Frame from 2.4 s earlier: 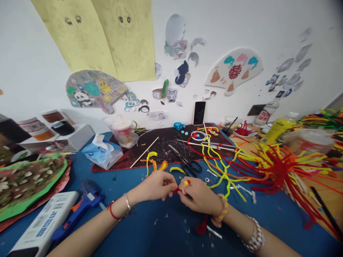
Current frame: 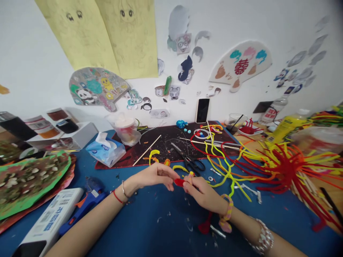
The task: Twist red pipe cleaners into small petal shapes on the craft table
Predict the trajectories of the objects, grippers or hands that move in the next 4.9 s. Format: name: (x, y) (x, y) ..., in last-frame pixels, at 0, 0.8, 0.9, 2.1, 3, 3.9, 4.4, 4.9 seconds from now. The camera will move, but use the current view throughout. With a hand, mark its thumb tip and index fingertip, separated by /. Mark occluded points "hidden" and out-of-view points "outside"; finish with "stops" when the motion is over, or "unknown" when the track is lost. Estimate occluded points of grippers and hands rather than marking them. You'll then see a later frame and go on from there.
small red pipe cleaner petal: (179, 183) (181, 176) (181, 176) (180, 179) (183, 177) (179, 178) (181, 179) (182, 182)
left hand: (174, 183)/(180, 180) (181, 173)/(180, 178) (182, 174)/(180, 179) (180, 180)/(181, 181) (179, 175)/(180, 176) (177, 180)/(177, 182) (181, 182)/(182, 185) (181, 184)/(180, 188)
right hand: (184, 183)/(190, 195) (184, 179)/(182, 188) (184, 178)/(182, 189) (183, 182)/(183, 191) (187, 175)/(186, 186) (183, 182)/(186, 188) (186, 180)/(189, 189) (186, 183)/(189, 189)

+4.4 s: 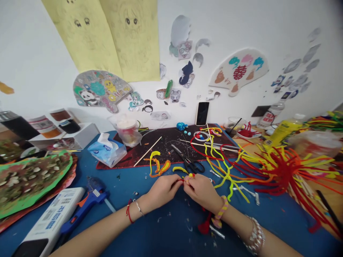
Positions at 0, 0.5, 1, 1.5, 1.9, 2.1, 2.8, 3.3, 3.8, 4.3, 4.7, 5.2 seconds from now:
left hand: (182, 182)/(183, 186) (181, 185)/(180, 188) (181, 182)/(180, 186) (180, 182)/(181, 185) (178, 181)/(180, 182) (178, 183)/(179, 186) (179, 177)/(180, 183) (178, 179)/(179, 181) (180, 182)/(177, 186) (179, 182)/(179, 186) (181, 177)/(179, 176) (184, 181)/(182, 181)
right hand: (186, 181)/(189, 189) (186, 183)/(189, 190) (186, 181)/(186, 184) (184, 179)/(186, 186) (182, 182)/(186, 190) (183, 186)/(187, 192) (184, 178)/(188, 188) (185, 176)/(184, 187) (182, 185)/(181, 188) (182, 192)/(184, 197) (184, 183)/(182, 183) (185, 180)/(184, 185)

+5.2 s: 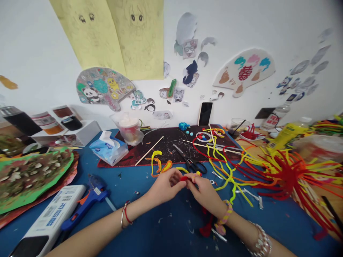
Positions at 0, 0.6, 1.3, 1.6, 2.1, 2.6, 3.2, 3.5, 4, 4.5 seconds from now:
small red pipe cleaner petal: (185, 180) (187, 183) (185, 187) (184, 181) (184, 182) (185, 184) (186, 185) (188, 187) (187, 193) (189, 189)
left hand: (186, 182)/(184, 182) (187, 182)/(183, 190) (190, 191)/(185, 201) (185, 185)/(181, 190) (178, 182)/(184, 181) (182, 186)/(180, 188) (186, 183)/(178, 186) (186, 184)/(181, 190) (191, 197)/(183, 203) (187, 194)/(181, 191)
right hand: (187, 181)/(186, 186) (189, 184)/(186, 188) (189, 185)/(185, 187) (189, 182)/(186, 180) (185, 184)/(187, 196) (188, 182)/(194, 195) (187, 185)/(198, 196) (192, 189)/(200, 197) (185, 183)/(197, 194) (187, 176)/(197, 190)

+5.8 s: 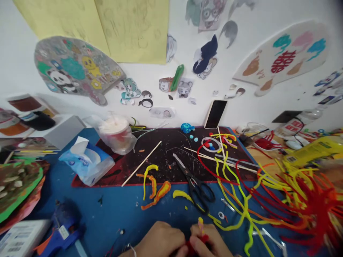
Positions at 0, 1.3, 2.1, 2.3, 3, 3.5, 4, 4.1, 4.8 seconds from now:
small red pipe cleaner petal: (192, 247) (191, 200) (192, 201) (195, 206) (193, 198) (194, 200) (193, 200) (194, 200) (190, 199)
left hand: (186, 247)/outside (190, 202)/(189, 209) (192, 199)/(191, 210) (193, 200)/(192, 213) (189, 193)/(189, 200) (189, 203)/(192, 204) (192, 197)/(190, 201) (193, 196)/(191, 203) (194, 203)/(190, 209)
right hand: (191, 235)/(200, 249) (197, 201)/(196, 214) (195, 205)/(194, 206) (195, 208)/(197, 216) (198, 201)/(193, 201) (196, 204)/(198, 212) (197, 202)/(193, 201) (199, 201)/(193, 197) (200, 207)/(191, 205)

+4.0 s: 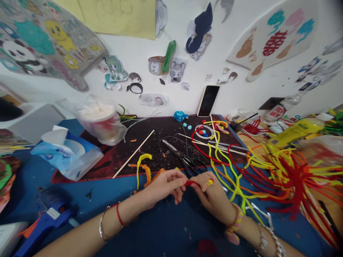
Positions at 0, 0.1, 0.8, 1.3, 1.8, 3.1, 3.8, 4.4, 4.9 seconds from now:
small red pipe cleaner petal: (189, 183) (190, 183) (186, 183) (188, 185) (188, 185) (193, 189) (195, 190) (192, 189) (189, 187)
left hand: (189, 181)/(186, 184) (189, 179)/(187, 187) (190, 186)/(186, 193) (191, 189)/(190, 195) (187, 184)/(178, 198) (189, 195)/(184, 198) (196, 191)/(192, 200) (191, 189)/(190, 199) (194, 190)/(189, 195)
right hand: (193, 185)/(189, 185) (195, 184)/(189, 181) (196, 190)/(187, 188) (193, 187)/(189, 189) (193, 188)/(187, 189) (195, 188)/(194, 188) (198, 189)/(200, 191) (197, 189)/(195, 189) (197, 191)/(193, 187)

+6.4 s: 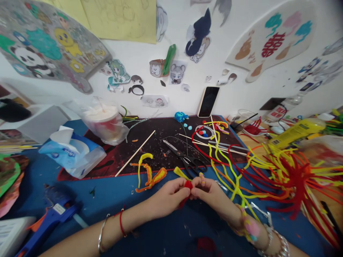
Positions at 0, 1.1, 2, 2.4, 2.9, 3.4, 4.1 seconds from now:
small red pipe cleaner petal: (188, 186) (192, 186) (193, 189) (190, 186) (192, 190) (189, 188) (190, 192)
left hand: (191, 189)/(191, 196) (191, 190)/(194, 195) (190, 183)/(189, 192) (187, 178)/(186, 189) (188, 179)/(188, 190) (185, 187)/(182, 189) (193, 188)/(191, 197)
right hand: (190, 189)/(193, 193) (195, 182)/(193, 185) (197, 192)/(194, 193) (193, 188)/(190, 196) (194, 192)/(191, 200) (192, 188)/(194, 195) (197, 188)/(189, 184)

